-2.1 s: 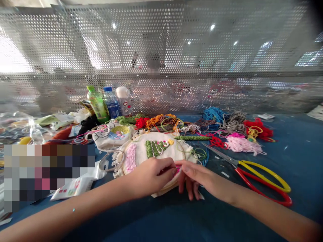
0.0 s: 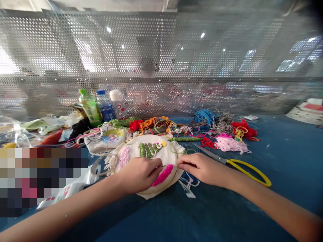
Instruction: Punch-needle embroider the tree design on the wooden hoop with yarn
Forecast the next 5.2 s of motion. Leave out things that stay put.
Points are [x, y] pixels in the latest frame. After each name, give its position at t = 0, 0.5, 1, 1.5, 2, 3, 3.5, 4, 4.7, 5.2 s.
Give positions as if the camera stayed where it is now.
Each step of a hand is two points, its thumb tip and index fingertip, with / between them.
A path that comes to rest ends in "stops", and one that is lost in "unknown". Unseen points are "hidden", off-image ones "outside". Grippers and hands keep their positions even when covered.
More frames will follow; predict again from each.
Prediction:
pink punch needle: hidden hidden hidden hidden hidden hidden [160, 178] [99, 130] hidden hidden
left hand: [160, 168]/[156, 174] [159, 170]/[156, 174] [161, 167]/[158, 171] [159, 172]/[158, 176] [163, 170]/[163, 173] [168, 173]/[167, 179] [161, 148]/[163, 148] [103, 105]/[109, 101] [170, 169]/[166, 177] [169, 171]/[166, 177]
right hand: [181, 166]/[180, 173] [181, 165]/[190, 173] [179, 164]/[183, 170] [180, 165]/[182, 172] [181, 164]/[184, 172] [177, 164]/[177, 176] unknown

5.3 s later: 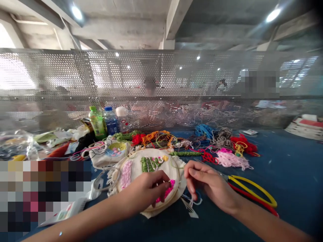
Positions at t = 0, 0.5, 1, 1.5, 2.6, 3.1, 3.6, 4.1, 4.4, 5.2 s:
left hand: [171, 185]/[168, 192] [169, 185]/[168, 191] [169, 190]/[170, 196] [165, 179]/[162, 187] [167, 187]/[162, 195] [164, 180]/[164, 183] [166, 184]/[165, 189] [164, 178]/[163, 183] [166, 186]/[165, 191] [165, 190]/[164, 194]
right hand: [188, 171]/[186, 180] [188, 168]/[187, 176] [179, 177]/[176, 185] [177, 190]/[180, 201] [185, 180]/[177, 183] [185, 175]/[179, 175] [184, 181]/[177, 184] [184, 174]/[185, 183] [177, 187]/[180, 195] [178, 190]/[179, 195]

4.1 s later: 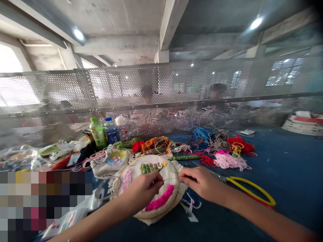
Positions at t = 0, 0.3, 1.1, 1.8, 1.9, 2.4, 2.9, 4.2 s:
left hand: [162, 183]/[162, 188] [165, 191]/[164, 197] [164, 196]/[164, 200] [160, 185]/[161, 189] [159, 184]/[160, 188] [155, 179]/[156, 182] [157, 183]/[157, 187] [163, 190]/[163, 195]
right hand: [181, 178]/[182, 187] [175, 192]/[179, 200] [177, 194]/[179, 200] [177, 178]/[182, 185] [175, 182]/[181, 188] [177, 175]/[181, 184] [175, 179]/[182, 188] [173, 189]/[177, 200]

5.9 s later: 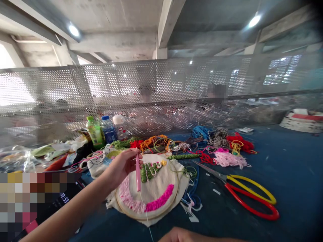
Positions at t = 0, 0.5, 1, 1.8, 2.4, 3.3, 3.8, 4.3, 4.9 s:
pink punch needle: [138, 173] [116, 164] [124, 176] [138, 198] [139, 199] [147, 202] [155, 205] [160, 203] hidden
thin wire needle threader: hidden [164, 220] [170, 179] [169, 177] [169, 177] [171, 189] hidden hidden hidden
left hand: [140, 153]/[139, 153] [128, 142]/[128, 141] [160, 180]/[161, 185] [159, 183]/[164, 190] [160, 184]/[165, 192] [161, 191]/[165, 197] [163, 192]/[164, 198] [163, 200]/[162, 207] [166, 197]/[164, 205]

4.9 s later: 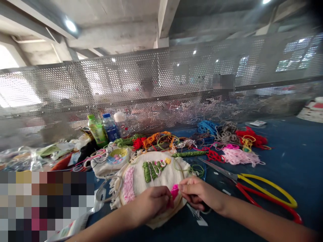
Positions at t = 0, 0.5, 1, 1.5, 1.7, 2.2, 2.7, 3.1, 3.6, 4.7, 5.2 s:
left hand: [172, 199]/[170, 207] [173, 196]/[169, 206] [174, 198]/[171, 208] [174, 203]/[172, 212] [174, 203]/[171, 213] [175, 206]/[171, 216] [176, 212]/[173, 222] [176, 209]/[173, 219] [178, 204]/[172, 216] [176, 204]/[175, 217] [174, 205]/[175, 216]
right hand: [177, 187]/[188, 200] [181, 191]/[185, 204] [183, 195]/[175, 197] [181, 202]/[177, 209] [180, 205]/[181, 211] [187, 208]/[179, 214] [185, 211]/[184, 217] [185, 204]/[187, 213] [181, 208]/[179, 213] [183, 201]/[183, 204] [177, 200]/[175, 205]

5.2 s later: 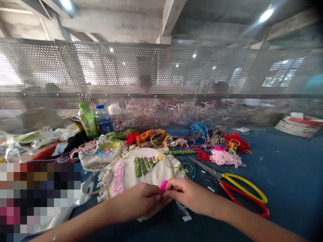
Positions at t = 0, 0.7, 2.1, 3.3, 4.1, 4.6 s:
pink punch needle: hidden hidden hidden [134, 179] [135, 195] [139, 215]
left hand: [162, 199]/[161, 210] [158, 194]/[159, 203] [159, 195]/[156, 204] [128, 148]/[131, 141] [156, 170]/[156, 172] [168, 188]/[166, 191]
right hand: [165, 194]/[163, 199] [167, 189]/[169, 193] [167, 189]/[171, 197] outside [177, 162]/[175, 167] [174, 168]/[173, 175]

